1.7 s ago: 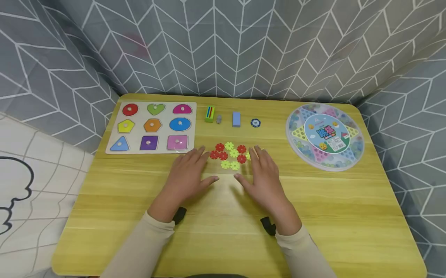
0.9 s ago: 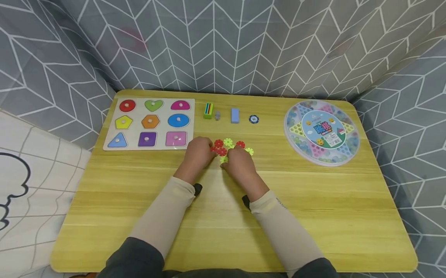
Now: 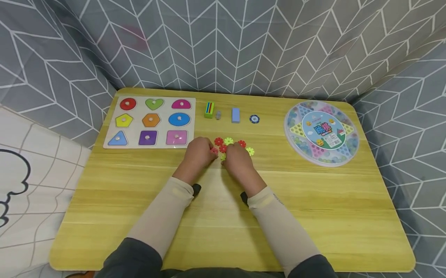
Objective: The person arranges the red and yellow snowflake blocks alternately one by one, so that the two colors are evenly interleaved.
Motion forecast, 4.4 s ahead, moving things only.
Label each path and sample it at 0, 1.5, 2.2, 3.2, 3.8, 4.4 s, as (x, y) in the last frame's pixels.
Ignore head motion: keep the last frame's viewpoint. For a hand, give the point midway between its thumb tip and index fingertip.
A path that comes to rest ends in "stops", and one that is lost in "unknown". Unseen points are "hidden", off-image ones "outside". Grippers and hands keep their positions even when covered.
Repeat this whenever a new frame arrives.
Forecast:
red snowflake block: (215, 152) (176, 189) (177, 185) stops
yellow snowflake block: (223, 157) (190, 187) stops
red snowflake block: (241, 155) (241, 155) (241, 155) (241, 154) (241, 160) (201, 185)
left hand: (212, 154) (173, 188) (175, 185) stops
right hand: (223, 161) (189, 185) (190, 182) (239, 155) (241, 159) (200, 184)

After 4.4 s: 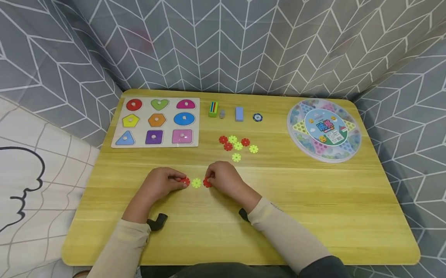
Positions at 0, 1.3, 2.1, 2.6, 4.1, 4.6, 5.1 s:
yellow snowflake block: (236, 157) (242, 157) (216, 183) stops
red snowflake block: (245, 142) (245, 142) (245, 142) (245, 142) (235, 153) (227, 185) (227, 184)
right hand: (206, 181) (242, 155) (215, 183) (225, 168) (234, 153) (225, 184) (246, 152)

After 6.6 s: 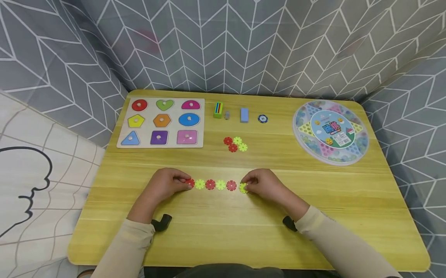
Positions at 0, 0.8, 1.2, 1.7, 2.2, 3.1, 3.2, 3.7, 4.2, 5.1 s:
red snowflake block: (233, 148) (233, 148) (231, 148) (231, 147) (231, 146) (230, 146) (230, 146) (233, 145) (238, 143) (254, 186)
right hand: (243, 187) (237, 154) (231, 151) (231, 150) (230, 150) (226, 148) (227, 148) (229, 148) (236, 145) (252, 184)

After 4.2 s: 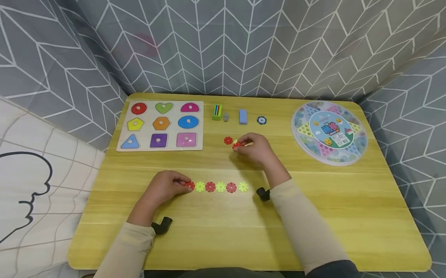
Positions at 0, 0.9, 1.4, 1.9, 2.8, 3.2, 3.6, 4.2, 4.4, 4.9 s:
red snowflake block: (238, 145) (254, 187) stops
yellow snowflake block: hidden (245, 148) (245, 148) (244, 147) (271, 171) (268, 187) (266, 189) stops
right hand: (236, 147) (252, 185) (245, 148) (242, 149) (270, 172) (268, 188) (266, 182) (233, 140) (228, 142) (226, 142)

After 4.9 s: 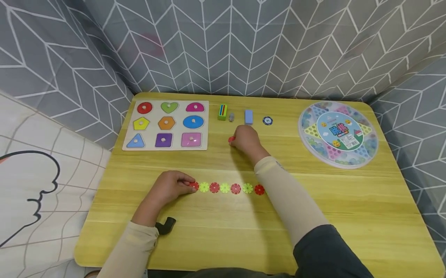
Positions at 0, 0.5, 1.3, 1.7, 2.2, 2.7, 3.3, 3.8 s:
red snowflake block: (231, 140) (227, 143) (283, 190) stops
yellow snowflake block: (243, 143) (243, 143) (243, 143) (243, 143) (242, 143) (238, 140) (257, 152) (293, 190)
right hand: (231, 143) (228, 145) (284, 191) (280, 181) (241, 145) (237, 142) (258, 153) (294, 190)

